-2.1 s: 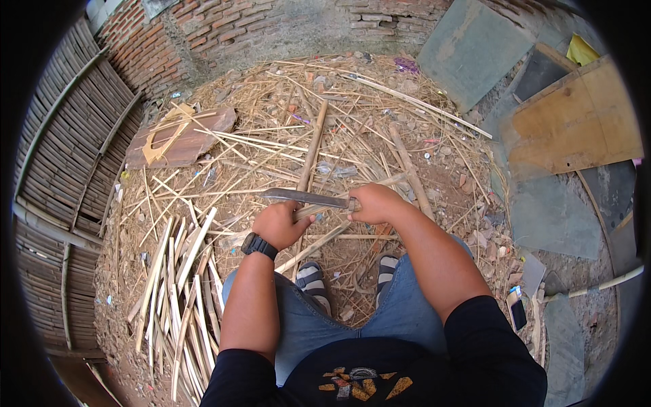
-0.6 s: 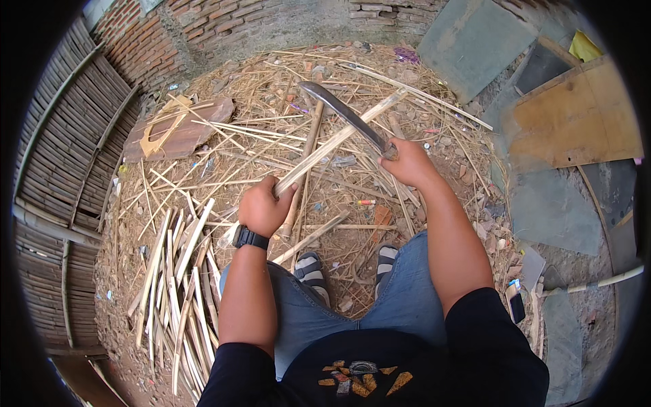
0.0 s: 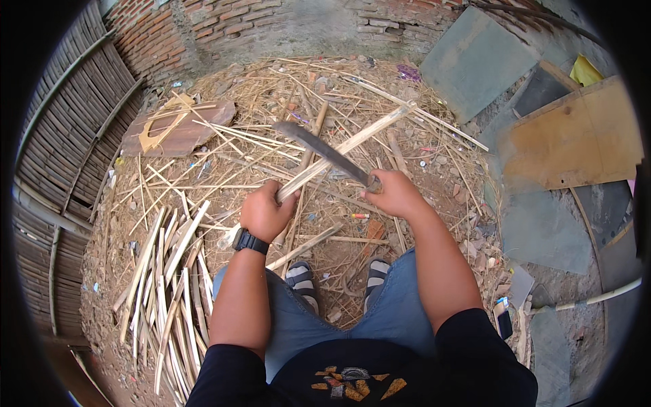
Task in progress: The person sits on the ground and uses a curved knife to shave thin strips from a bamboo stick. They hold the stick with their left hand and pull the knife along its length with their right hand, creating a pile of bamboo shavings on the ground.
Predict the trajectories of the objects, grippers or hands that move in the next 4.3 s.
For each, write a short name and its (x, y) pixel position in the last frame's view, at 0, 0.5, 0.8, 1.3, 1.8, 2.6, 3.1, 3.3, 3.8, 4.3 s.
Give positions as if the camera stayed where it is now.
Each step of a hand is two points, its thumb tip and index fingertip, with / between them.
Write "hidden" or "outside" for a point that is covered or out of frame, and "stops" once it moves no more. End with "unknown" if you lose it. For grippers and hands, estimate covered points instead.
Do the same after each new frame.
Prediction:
curved metal knife: (330, 154) (327, 161) (369, 126) (375, 126) (385, 117) (321, 166) (319, 169) (360, 127) (342, 143) (330, 158)
right hand: (364, 196)/(371, 181) (364, 200)/(370, 184) (383, 176)/(392, 167) (386, 171)/(395, 163) (388, 169)/(396, 161) (362, 199)/(368, 186) (362, 203)/(367, 186) (376, 177)/(384, 164) (370, 187)/(376, 174) (365, 194)/(372, 179)

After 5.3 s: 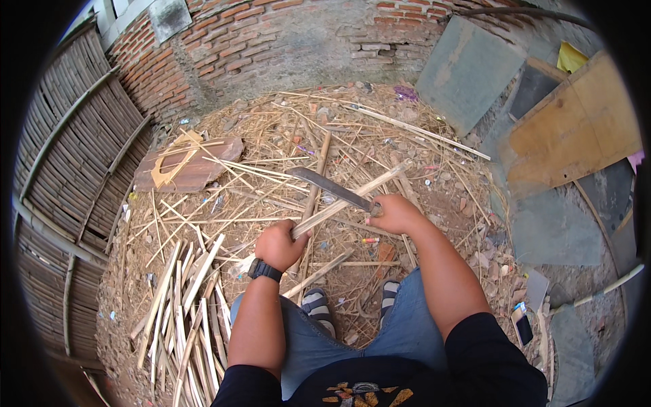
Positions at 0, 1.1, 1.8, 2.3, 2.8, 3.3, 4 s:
curved metal knife: (335, 189) (326, 206) (324, 208) (324, 209) (328, 204) (329, 202) (345, 181)
pale split bamboo stick: (334, 209) (333, 219) (334, 221) (333, 222) (337, 219) (330, 211) (324, 199)
right hand: (369, 223)/(373, 208) (361, 234)/(365, 220) (360, 237)/(365, 223) (360, 237)/(365, 223) (363, 231)/(369, 217) (367, 229)/(375, 216) (375, 212)/(384, 201)

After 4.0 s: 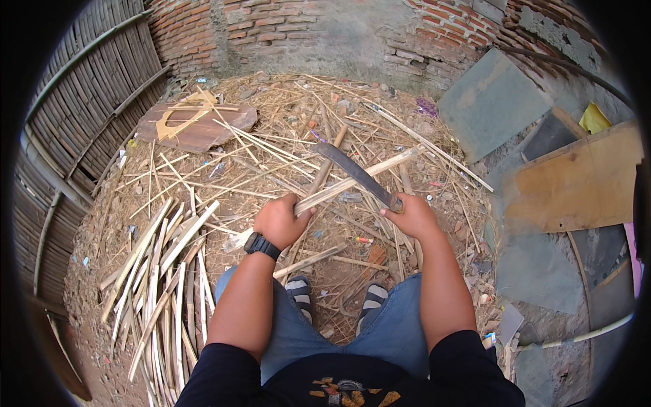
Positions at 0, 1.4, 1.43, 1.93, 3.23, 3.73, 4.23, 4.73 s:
curved metal knife: (360, 176) (334, 194) (333, 194) (327, 201) (318, 215) (330, 205) (328, 203) (334, 193)
pale split bamboo stick: (338, 188) (338, 198) (338, 199) (341, 205) (333, 229) (339, 203) (340, 193) (340, 186)
left hand: (313, 210)/(296, 208) (316, 217)/(298, 215) (317, 218)/(298, 215) (319, 222)/(301, 218) (321, 239)/(302, 229) (316, 220)/(297, 218) (313, 215)/(297, 210) (311, 212)/(295, 209)
right hand: (382, 213)/(393, 204) (369, 226)/(376, 215) (368, 227)/(375, 216) (365, 232)/(371, 221) (354, 244)/(359, 229) (369, 234)/(377, 223) (371, 230)/(377, 217) (374, 223)/(381, 212)

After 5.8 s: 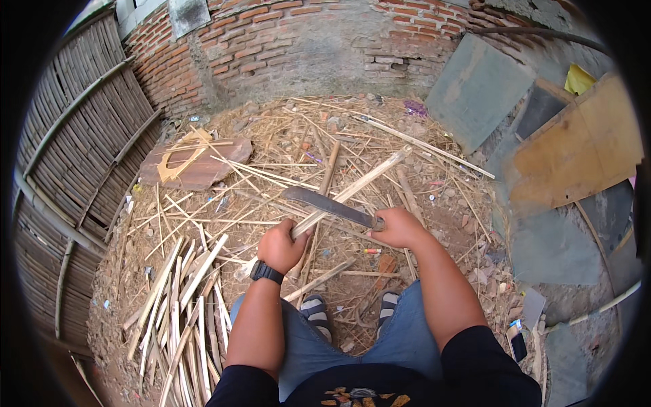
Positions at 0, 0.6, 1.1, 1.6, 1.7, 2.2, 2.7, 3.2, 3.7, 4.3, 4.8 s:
curved metal knife: (333, 208) (330, 210) (325, 221) (323, 224) (323, 224) (323, 226) (322, 228) (320, 244) (342, 206) (351, 191) (354, 183)
pale split bamboo stick: (334, 203) (334, 206) (342, 220) (344, 226) (345, 226) (343, 228) (342, 230) (337, 253) (337, 215) (336, 206) (335, 204)
left hand: (308, 232)/(293, 231) (309, 233)/(294, 233) (319, 242)/(304, 239) (322, 245)/(308, 241) (322, 245)/(307, 241) (321, 247)/(306, 243) (322, 248)/(306, 242) (326, 262)/(311, 252) (318, 243)/(299, 242) (310, 233)/(295, 235) (311, 231)/(294, 234)
right hand: (371, 234)/(377, 221) (371, 239)/(375, 226) (367, 246)/(370, 232) (365, 248)/(367, 233) (365, 248)/(367, 233) (364, 250)/(368, 234) (363, 251)/(365, 235) (359, 262)/(361, 247) (380, 236)/(385, 224) (381, 227)/(387, 216) (382, 223)/(386, 210)

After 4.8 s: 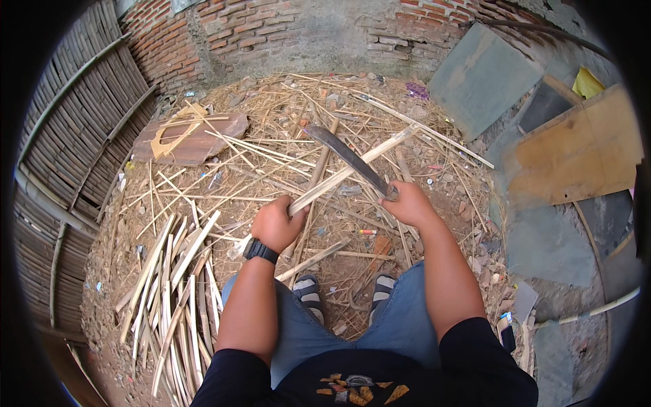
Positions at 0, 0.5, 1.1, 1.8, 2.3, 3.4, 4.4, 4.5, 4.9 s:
curved metal knife: (354, 161) (353, 162) (326, 189) (316, 203) (315, 205) (322, 203) (322, 206) stops
pale split bamboo stick: (334, 181) (335, 181) (336, 186) (341, 203) (341, 205) (340, 207) (339, 210) stops
left hand: (307, 209)/(290, 212) (307, 210)/(290, 211) (309, 213)/(292, 212) (319, 224)/(299, 222) (319, 226)/(300, 223) stops
right hand: (381, 204)/(386, 190) (379, 205)/(385, 193) (369, 218)/(371, 207) (360, 230)/(361, 216) (359, 232)/(360, 217) (365, 232)/(370, 215) (365, 232)/(367, 214) stops

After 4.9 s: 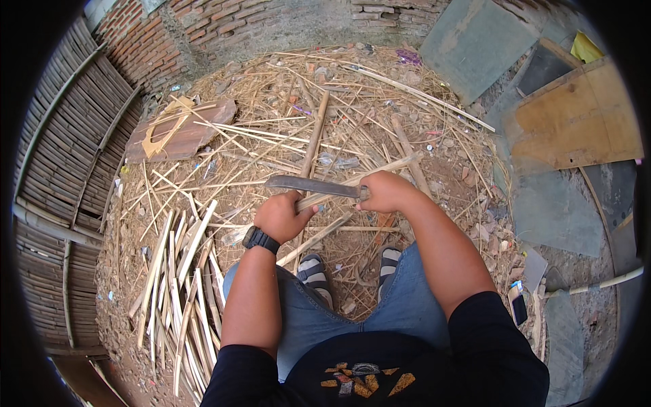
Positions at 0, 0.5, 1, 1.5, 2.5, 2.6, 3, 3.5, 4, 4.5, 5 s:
curved metal knife: (316, 186) (320, 189) (350, 133) (345, 133) (340, 147) (328, 156) (326, 163) (323, 169) (315, 186) stops
pale split bamboo stick: (336, 189) (338, 190) (327, 163) (326, 158) (329, 163) (328, 165) (329, 166) (333, 175) (336, 191) stops
left hand: (317, 209)/(297, 206) (316, 208)/(297, 204) (303, 193)/(284, 196) (300, 189)/(282, 194) (304, 192)/(285, 197) (304, 192)/(285, 198) (306, 193)/(286, 197) (312, 199)/(293, 198) (318, 212)/(299, 206) stops
right hand: (362, 210)/(364, 192) (368, 211)/(373, 194) (381, 176)/(386, 167) (377, 179)/(384, 166) (375, 186)/(381, 172) (372, 190)/(378, 176) (371, 195)/(375, 181) (368, 199)/(372, 185) (361, 209)/(362, 194) stops

